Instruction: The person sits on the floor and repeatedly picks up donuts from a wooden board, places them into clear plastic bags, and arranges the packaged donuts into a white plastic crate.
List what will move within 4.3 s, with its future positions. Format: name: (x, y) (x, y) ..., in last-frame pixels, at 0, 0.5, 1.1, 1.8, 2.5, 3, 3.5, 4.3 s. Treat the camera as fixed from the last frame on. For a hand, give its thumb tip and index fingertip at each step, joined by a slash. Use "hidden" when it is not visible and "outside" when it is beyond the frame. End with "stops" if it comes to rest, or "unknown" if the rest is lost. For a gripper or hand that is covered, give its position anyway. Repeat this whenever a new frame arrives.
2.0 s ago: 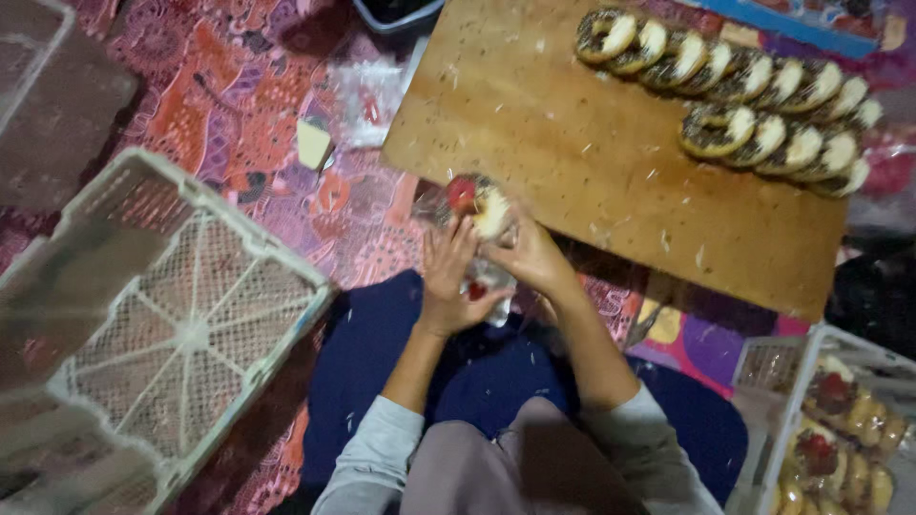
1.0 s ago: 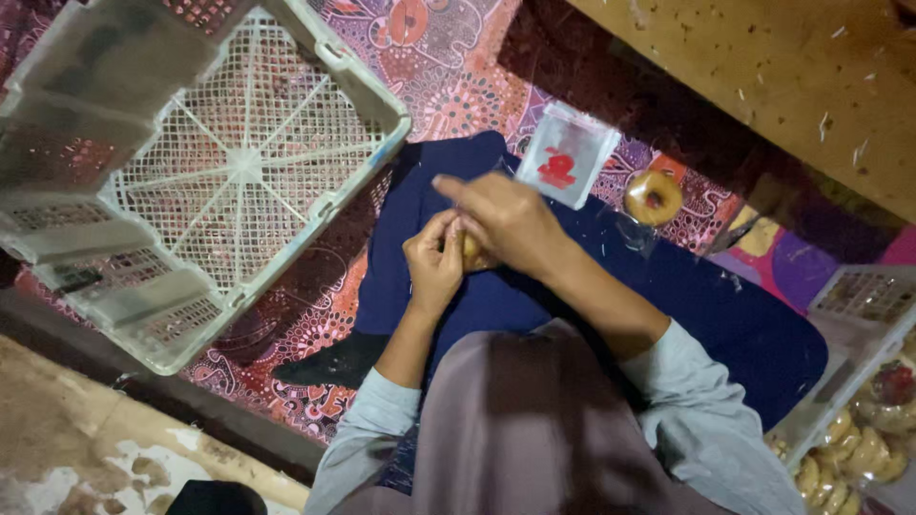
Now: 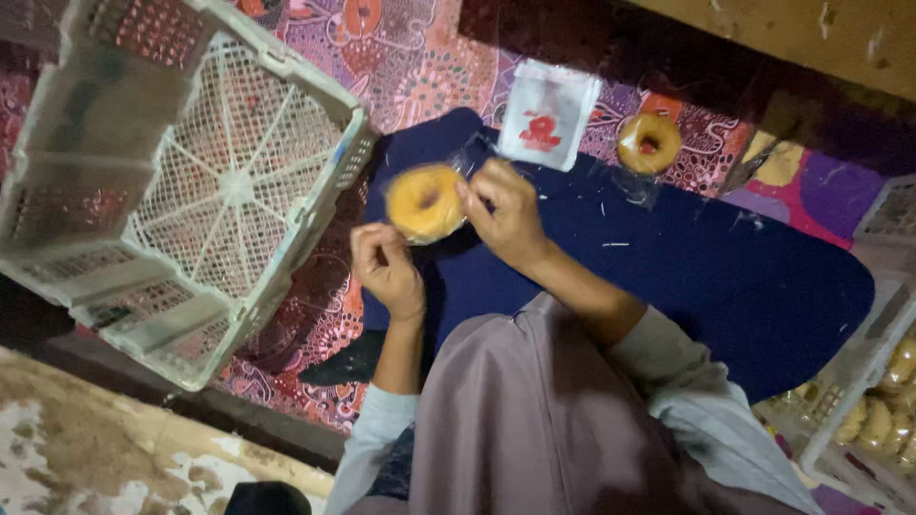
bagged chocolate and cream donut: (425, 202) (503, 195) (654, 141) (623, 143) stops
bagged chocolate and cream donut: (648, 143) (648, 143) (648, 143) (643, 162) (527, 283) (491, 304) (462, 259) (464, 229)
left hand: (389, 228)/(398, 246) (482, 210)/(482, 215) (584, 168)/(578, 175) (599, 170)/(601, 172) (502, 289)/(492, 241) (478, 302)/(479, 275) (425, 237)/(436, 232) (425, 239)/(426, 258)
right hand: (465, 193)/(484, 207) (520, 183)/(524, 171) (678, 155)/(687, 148) (692, 179)/(699, 167) (510, 255)/(503, 251) (561, 141)/(552, 143) (476, 230)/(466, 218) (500, 201)/(509, 178)

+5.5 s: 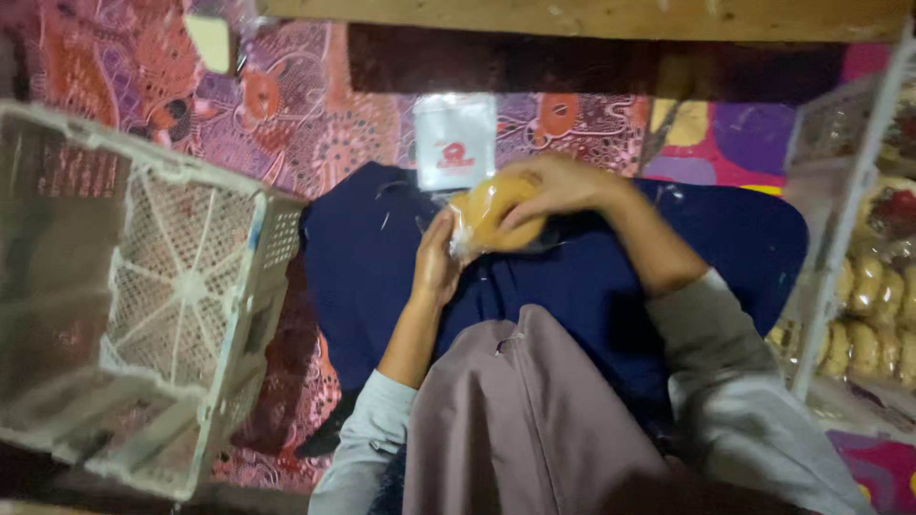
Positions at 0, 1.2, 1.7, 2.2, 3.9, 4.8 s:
bagged chocolate and cream donut: (508, 209) outside hidden hidden hidden hidden
bagged chocolate and cream donut: (472, 223) outside outside hidden hidden outside
clear plastic bag with red logo: (455, 140) (455, 140) (455, 140) (454, 165) (516, 2) (471, 130)
left hand: (446, 216)/(463, 201) (628, 263)/(651, 238) (482, 206)/(482, 183) (440, 145)/(439, 140) outside (510, 198)/(489, 147)
right hand: (512, 228)/(495, 190) outside outside (896, 144)/(904, 123) unknown

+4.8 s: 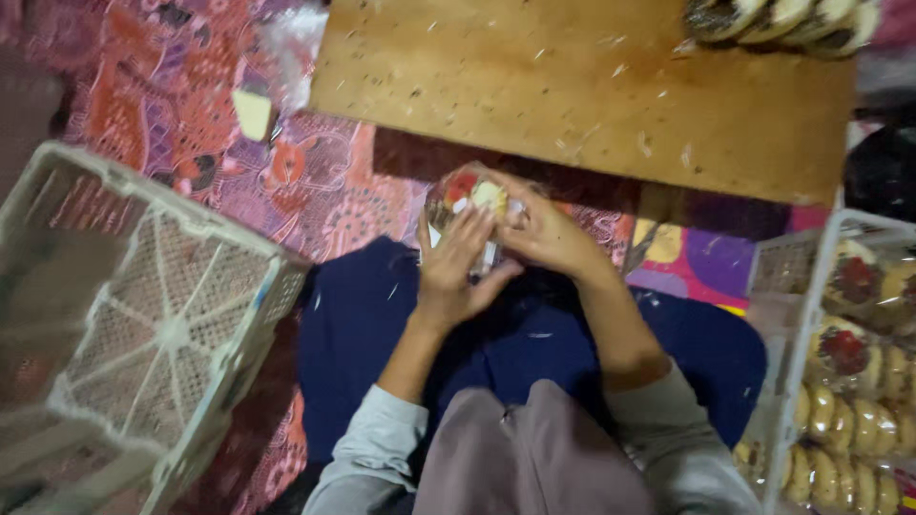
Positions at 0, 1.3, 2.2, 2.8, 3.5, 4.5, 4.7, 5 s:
chocolate sprinkle and cream donut: (469, 203) (357, 324) (363, 338) (367, 347) (380, 331) (531, 231) (536, 238) (550, 231)
clear plastic bag with red logo: (469, 203) (355, 318) (361, 336) (366, 348) (381, 325) (531, 231) (536, 238) (550, 231)
left hand: (499, 266)/(484, 219) (334, 306)/(343, 291) (377, 313)/(376, 296) (357, 317)/(358, 300) (310, 336)/(317, 312) (471, 215)/(463, 204) (464, 221)/(463, 201) (461, 222)/(461, 203)
right hand: (484, 226)/(482, 170) (421, 254)/(411, 238) (396, 316)/(384, 297) (378, 335)/(355, 311) (405, 326)/(389, 297) (548, 210)/(546, 204) (544, 207)/(547, 194) (507, 185)/(510, 178)

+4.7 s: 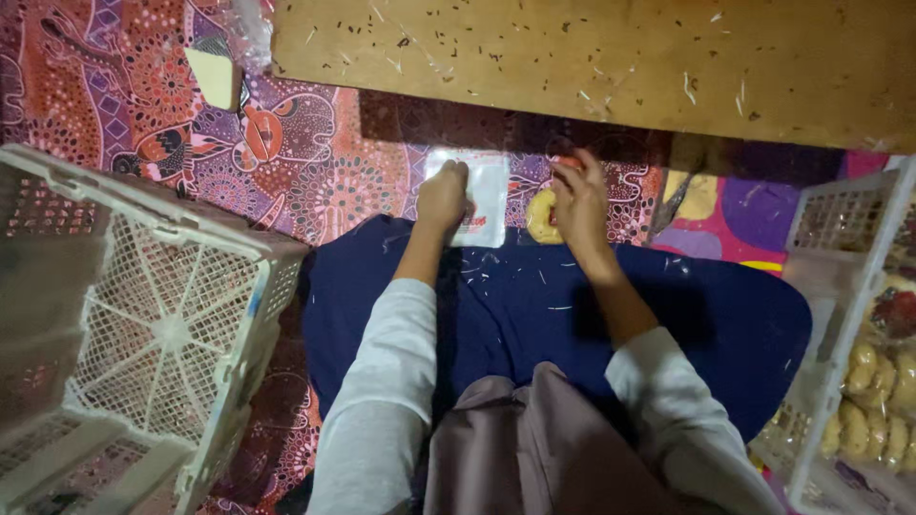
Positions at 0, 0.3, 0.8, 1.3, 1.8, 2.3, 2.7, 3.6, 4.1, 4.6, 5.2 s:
chocolate sprinkle and cream donut: hidden hidden hidden hidden outside outside (659, 16) (630, 138) (608, 223) (389, 385) (378, 398)
clear plastic bag with red logo: (472, 197) (474, 199) (470, 196) (516, 130) (630, 10) outside (576, 6) (589, 101) (569, 185) (402, 347) (398, 362)
left hand: (465, 198)/(462, 177) (462, 198)/(460, 178) (472, 197)/(467, 181) (513, 176)/(519, 154) (545, 44)/(592, 8) outside (524, 3)/outside (558, 155)/(580, 121) (586, 290)/(586, 248) (381, 354)/(375, 334) (361, 324)/(368, 313)
right hand: (551, 178)/(555, 164) (509, 157)/(512, 148) (492, 171)/(509, 149) (530, 161)/(531, 118) (614, 70)/(637, 15) outside (610, 95)/(666, 9) (573, 168)/(623, 77) (557, 214)/(590, 135) (391, 349)/(409, 330) (392, 361)/(370, 348)

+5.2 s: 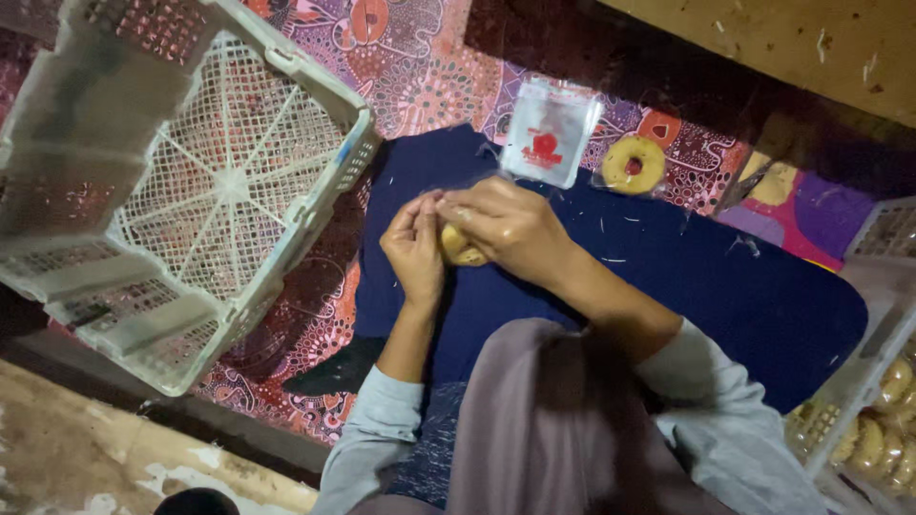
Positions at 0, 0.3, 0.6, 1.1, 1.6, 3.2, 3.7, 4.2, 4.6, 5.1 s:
chocolate sprinkle and cream donut: (462, 243) (490, 234) (489, 210) (473, 199) (578, 184) hidden hidden hidden hidden hidden
clear plastic bag with red logo: (462, 243) (487, 235) (481, 210) (461, 204) (563, 189) hidden hidden hidden hidden hidden
clear plastic bag with red logo: (550, 133) (550, 133) (550, 133) (550, 133) (550, 133) (554, 114) (545, 125) (688, 57) outside outside
left hand: (430, 203)/(437, 196) (447, 218)/(456, 210) (442, 224)/(457, 207) (409, 226)/(415, 236) (534, 196)/(530, 199) (605, 132)/(615, 111) (559, 126)/(555, 125) (663, 48)/(670, 27) outside outside
right hand: (467, 229)/(454, 207) (499, 173)/(508, 147) (499, 237)/(495, 193) (509, 192)/(514, 205) (582, 166)/(584, 158) (824, 378)/(839, 382) (734, 184)/(792, 156) (717, 81)/(737, 43) outside outside

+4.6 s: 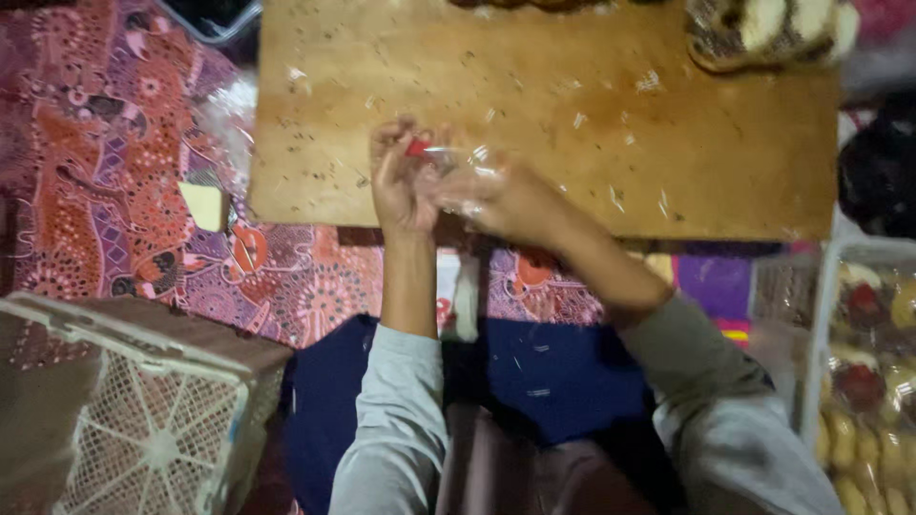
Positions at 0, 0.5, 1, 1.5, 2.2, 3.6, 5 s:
chocolate sprinkle and cream donut: hidden (449, 5) (375, 165) (358, 297) (329, 483) (380, 390) (559, 287)
clear plastic bag with red logo: (447, 169) (338, 125) (372, 156) (355, 298) (330, 465) (380, 390) (559, 287)
left hand: (402, 131)/(392, 121) (293, 129)/(309, 115) (359, 187)/(394, 142) (435, 367)/(417, 353) (306, 442)/(310, 425) (363, 424)/(364, 432) (467, 284)/(453, 268)
right hand: (454, 212)/(438, 199) (435, 68)/outside (376, 210)/(393, 127) (390, 314)/(381, 247) (335, 469)/(332, 456) (435, 370)/(435, 370) (470, 263)/(477, 251)

